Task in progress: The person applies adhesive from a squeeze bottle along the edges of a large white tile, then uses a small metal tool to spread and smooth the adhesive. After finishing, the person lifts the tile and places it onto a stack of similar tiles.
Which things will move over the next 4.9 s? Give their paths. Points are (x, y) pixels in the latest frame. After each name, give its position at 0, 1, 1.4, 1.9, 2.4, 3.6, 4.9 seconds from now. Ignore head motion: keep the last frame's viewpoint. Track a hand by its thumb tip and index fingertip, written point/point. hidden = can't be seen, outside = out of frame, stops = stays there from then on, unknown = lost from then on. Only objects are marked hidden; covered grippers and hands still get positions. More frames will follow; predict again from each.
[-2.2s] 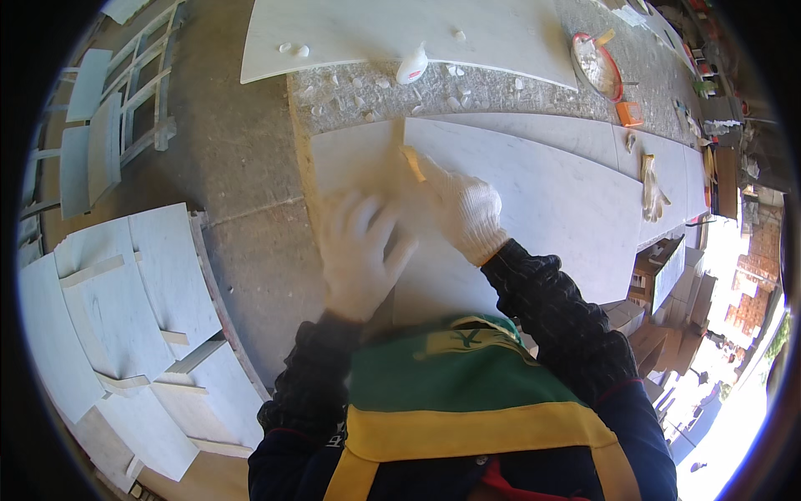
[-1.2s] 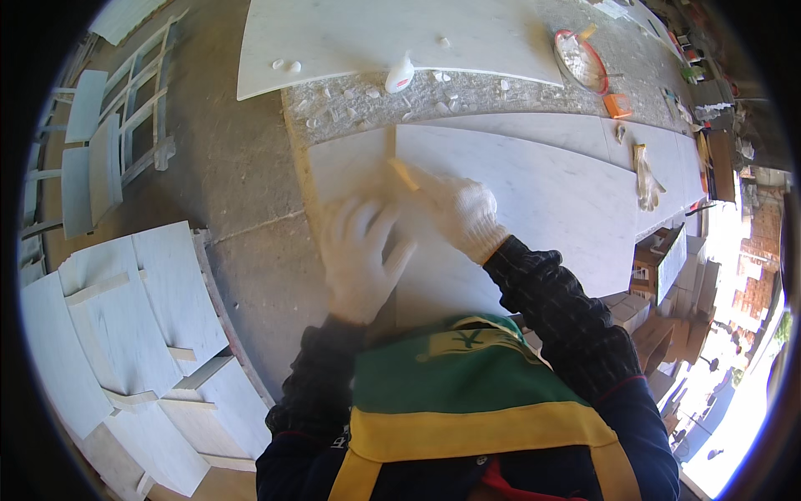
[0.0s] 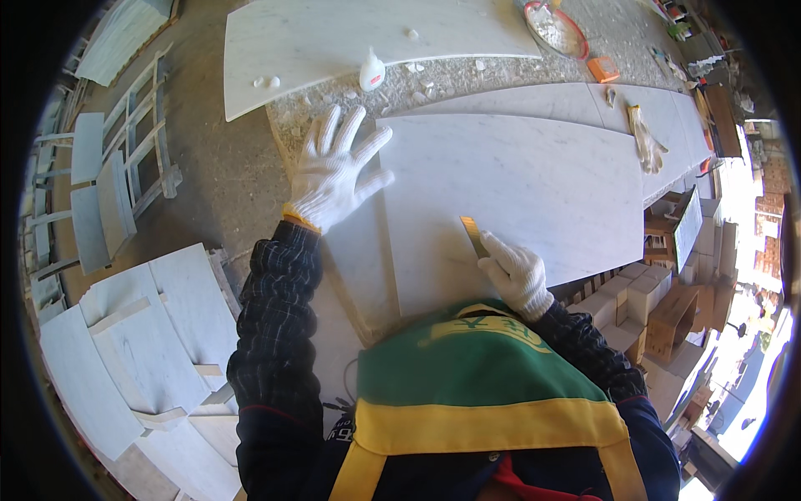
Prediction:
small flat metal scraper: (474, 235) (415, 159) (391, 153) (479, 179) (515, 257) (556, 318) (579, 313)
left hand: (387, 173)/(384, 127) (405, 263)/(399, 247) (406, 264)/(401, 244) (403, 264)/(400, 245) (388, 251)/(391, 237) (353, 226)/(363, 206) (423, 228)/(419, 207)
right hand: (483, 263)/(486, 233) (429, 191)/(425, 159) (403, 187)/(398, 155) (483, 220)/(489, 175) (514, 290)/(526, 255) (545, 340)/(563, 317) (568, 331)/(582, 313)

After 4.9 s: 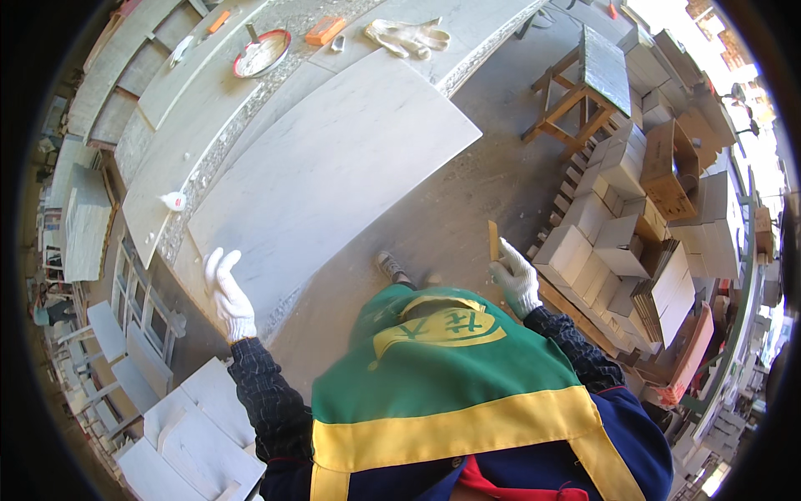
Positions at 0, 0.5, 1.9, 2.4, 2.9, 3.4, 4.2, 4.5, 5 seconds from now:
small flat metal scraper: (494, 240) (504, 149) hidden hidden hidden hidden hidden hidden hidden
left hand: (222, 270)/(231, 256) (215, 266)/(208, 256) (221, 271)/(207, 262) (220, 271)/(210, 263) (213, 257)/(203, 249) (197, 250)/(193, 247) stops
right hand: (493, 266)/(500, 238) (498, 176)/(511, 150) (366, 61)/(367, 47) (495, 121)/(496, 123) (518, 129)/(513, 139) (515, 157)/(506, 165) (489, 191)/(490, 182) (502, 147)/(497, 149) (509, 140)/(507, 138)

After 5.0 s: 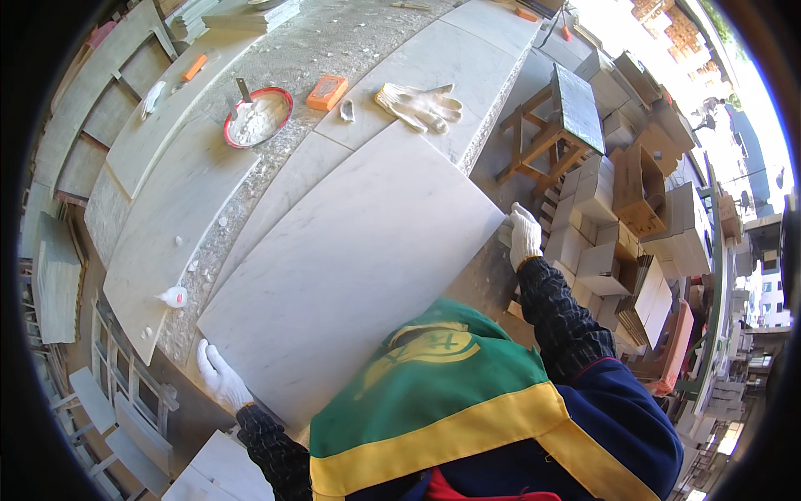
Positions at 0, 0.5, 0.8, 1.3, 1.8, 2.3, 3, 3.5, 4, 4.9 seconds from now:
large white marble tile: (348, 263) (345, 269) (338, 273) (342, 286) (380, 355) (383, 473) outside outside outside outside
left hand: (208, 347)/(203, 342) (201, 355)/(193, 347) (173, 366)/(187, 346) (193, 394)/(203, 375) outside outside outside outside outside outside
right hand: (512, 206)/(507, 202) (493, 199)/(492, 200) (487, 200)/(481, 204) (481, 192)/(465, 198) (439, 220)/(430, 195) (329, 374)/(307, 367) (308, 484)/(298, 488) (240, 473)/(245, 471) (202, 482)/(207, 482) outside

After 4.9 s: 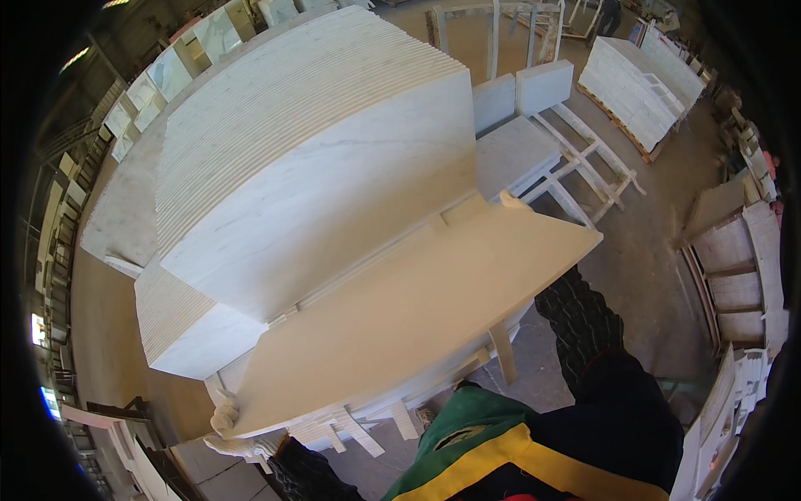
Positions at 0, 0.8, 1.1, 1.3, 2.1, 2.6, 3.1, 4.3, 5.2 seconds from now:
large white marble tile: (407, 316) (403, 295) (352, 238) (340, 214) (331, 194) (331, 194) (331, 194) hidden hidden
left hand: (205, 436)/(233, 425) (191, 413)/(217, 401) (149, 333)/(159, 312) (171, 324)/(171, 315) (312, 439)/(314, 423) (456, 423)/(458, 414) (528, 395)/(523, 389) (613, 237)/(609, 237) (600, 221)/(601, 226)
right hand: (504, 203)/(499, 211) (489, 183)/(481, 189) (479, 179)/(473, 171) (469, 189)/(472, 179) (546, 274)/(546, 276) (577, 320)/(584, 329) (627, 368)/(633, 376) (655, 317)/(651, 320) (670, 220)/(668, 225)

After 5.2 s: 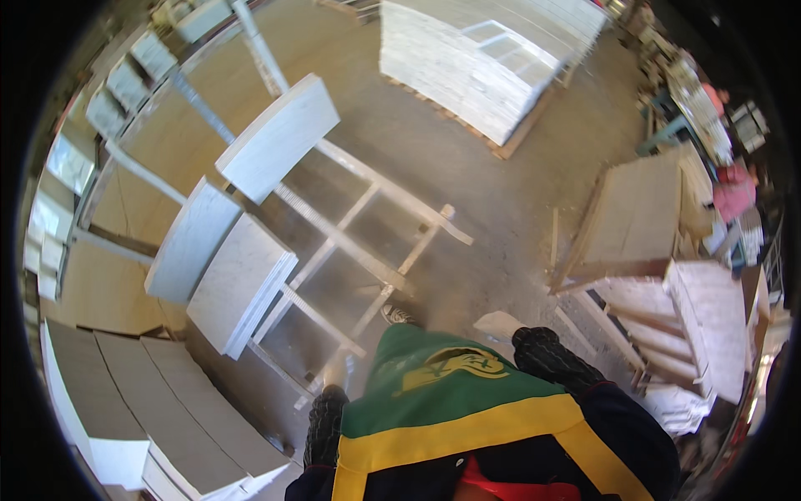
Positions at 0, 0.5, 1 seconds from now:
left hand: (342, 353)/(348, 356) (320, 334)/(323, 332) (315, 351)/(328, 352)
right hand: (481, 322)/(483, 323) (470, 247)/(470, 245) (392, 171)/(398, 174)

